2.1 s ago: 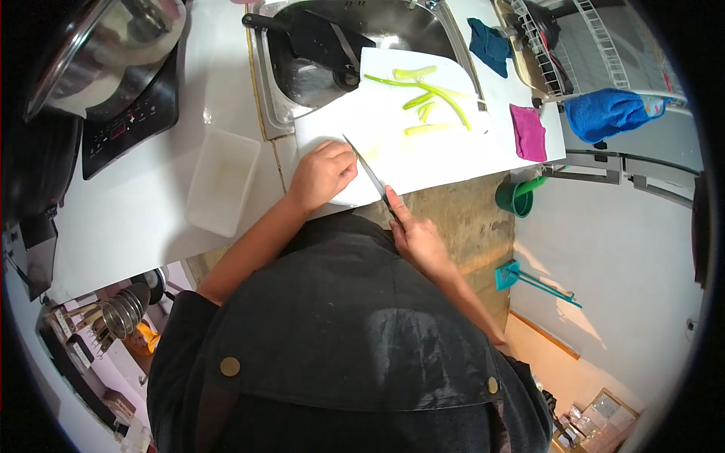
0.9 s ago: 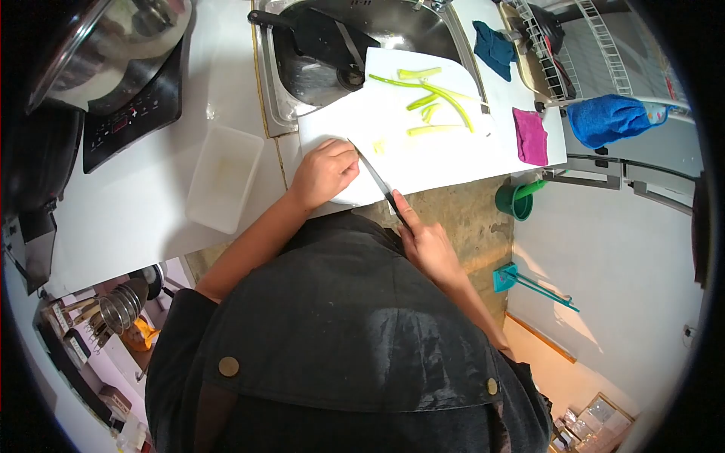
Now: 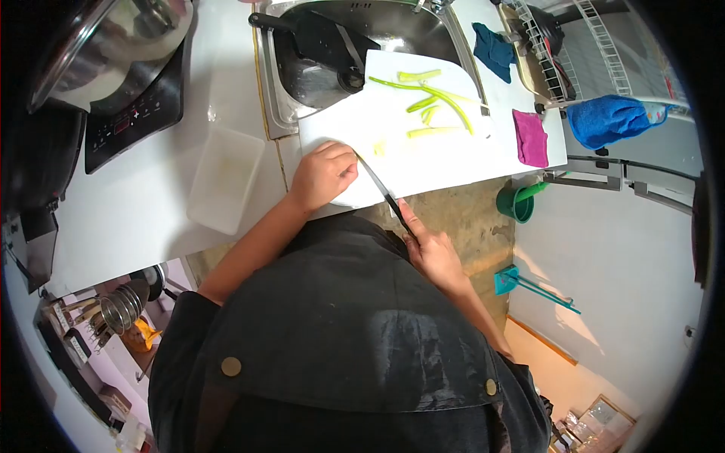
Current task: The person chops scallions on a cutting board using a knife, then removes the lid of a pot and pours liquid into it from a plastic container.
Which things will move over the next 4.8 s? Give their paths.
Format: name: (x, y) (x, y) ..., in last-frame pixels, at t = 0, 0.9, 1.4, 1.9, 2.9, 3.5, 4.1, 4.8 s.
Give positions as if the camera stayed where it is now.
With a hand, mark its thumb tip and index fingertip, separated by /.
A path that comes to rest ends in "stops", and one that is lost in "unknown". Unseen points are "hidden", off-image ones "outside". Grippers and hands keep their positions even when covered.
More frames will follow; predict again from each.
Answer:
kitchen knife with black handle: (387, 197) (377, 186) (394, 197) (389, 197) stops
right hand: (408, 237)/(403, 200) (399, 229)/(393, 193) (418, 245)/(416, 207) (408, 238)/(407, 201) stops

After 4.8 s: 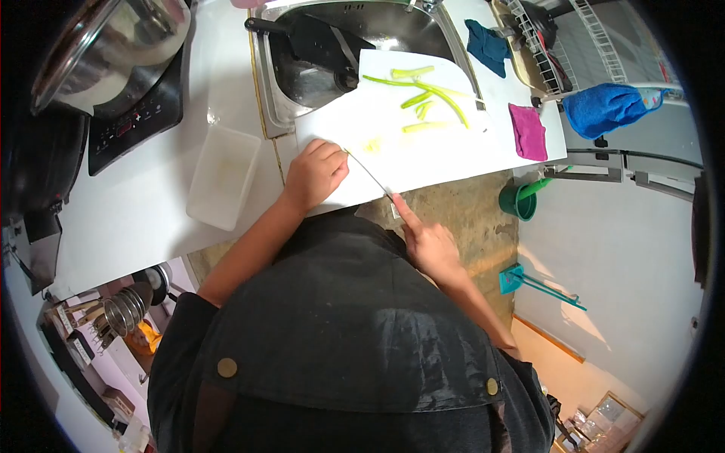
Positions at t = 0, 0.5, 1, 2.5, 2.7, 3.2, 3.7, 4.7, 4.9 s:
kitchen knife with black handle: (382, 188) (382, 188) (385, 191) (461, 199) (458, 183) (441, 126) (438, 128) (279, 149) (279, 149)
pale green scallion piece: (347, 152) (346, 154) (346, 153) (376, 138) (379, 145) stops
left hand: (342, 162)/(344, 159) (341, 164)/(342, 161) (340, 163)/(341, 161) (377, 159)/(390, 140) (360, 138)/(363, 126) (296, 153)/(292, 143) (286, 142)/(281, 130) unknown
right hand: (412, 230)/(398, 195) (410, 230)/(397, 196) (412, 229)/(399, 196) (467, 239)/(475, 215) (481, 202)/(478, 185) (472, 155)/(461, 132) (475, 139)/(472, 119) (171, 133)/(153, 119) (87, 40)/(95, 20)

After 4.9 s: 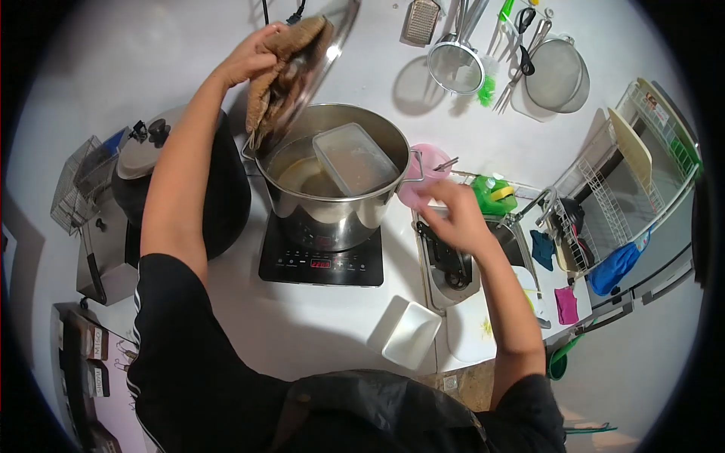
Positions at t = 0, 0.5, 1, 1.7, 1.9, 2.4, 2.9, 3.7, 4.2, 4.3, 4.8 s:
stainless steel pot lid: (308, 75) (292, 66) (292, 75) (290, 69) (310, 75) (344, 132) (341, 149) stops
brown oven mitt: (281, 62) (265, 53) (265, 59) (263, 46) (275, 54) (341, 105) (354, 133) (336, 130) stops
clear lidded container of brown liquid: (355, 160) (347, 160) (350, 152) (384, 126) (413, 147) (477, 208) (441, 260) (427, 262) (423, 257) (426, 257) (438, 259)
left hand: (273, 63)/(295, 41) (249, 52)/(270, 27) (252, 57)/(270, 37) (271, 36)/(279, 16) (289, 46)/(299, 25) (336, 109)/(352, 90) (345, 139)/(361, 125) (395, 256)/(400, 250) (438, 246)/(398, 227) (446, 249)/(400, 215) (441, 259)/(412, 214)
right hand: (419, 209)/(417, 193) (320, 178)/(355, 124) (331, 158)/(361, 115) (358, 116)/(380, 76) (397, 134)/(408, 89) (474, 203)/(494, 161) (432, 269)/(445, 219) (466, 238)/(472, 232) (457, 269)/(448, 267) (461, 278)/(449, 272) (493, 311)/(489, 300)

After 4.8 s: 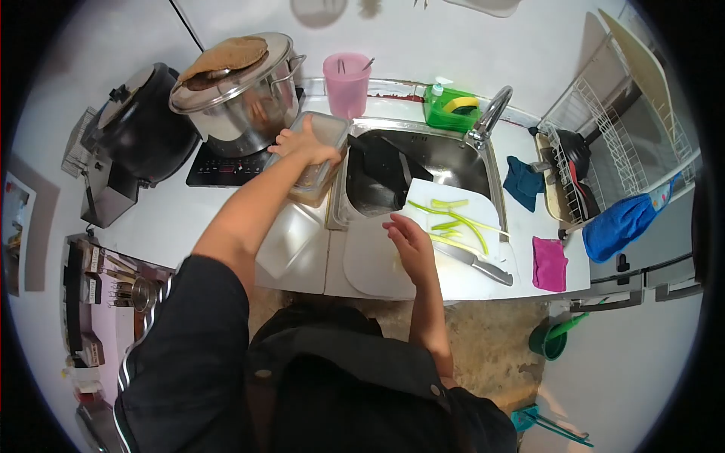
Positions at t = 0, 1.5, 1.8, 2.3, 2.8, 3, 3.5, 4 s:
clear lidded container of brown liquid: (309, 156) (74, 348) (74, 343) (68, 332) (72, 331) (67, 325) stops
left hand: (332, 162)/(304, 116) (95, 365)/(99, 338) (92, 355)/(99, 339) (100, 331)/(91, 316) (92, 332)/(87, 320) (88, 329)/(83, 320) (203, 305)/(200, 304) (226, 287)/(222, 286)
right hand: (390, 230)/(390, 216) (120, 320)/(119, 312) (123, 326)/(124, 321) (121, 337)/(121, 331) (139, 342)/(141, 337) (146, 341)/(146, 333) (252, 333)/(252, 320) (273, 322)/(278, 310)

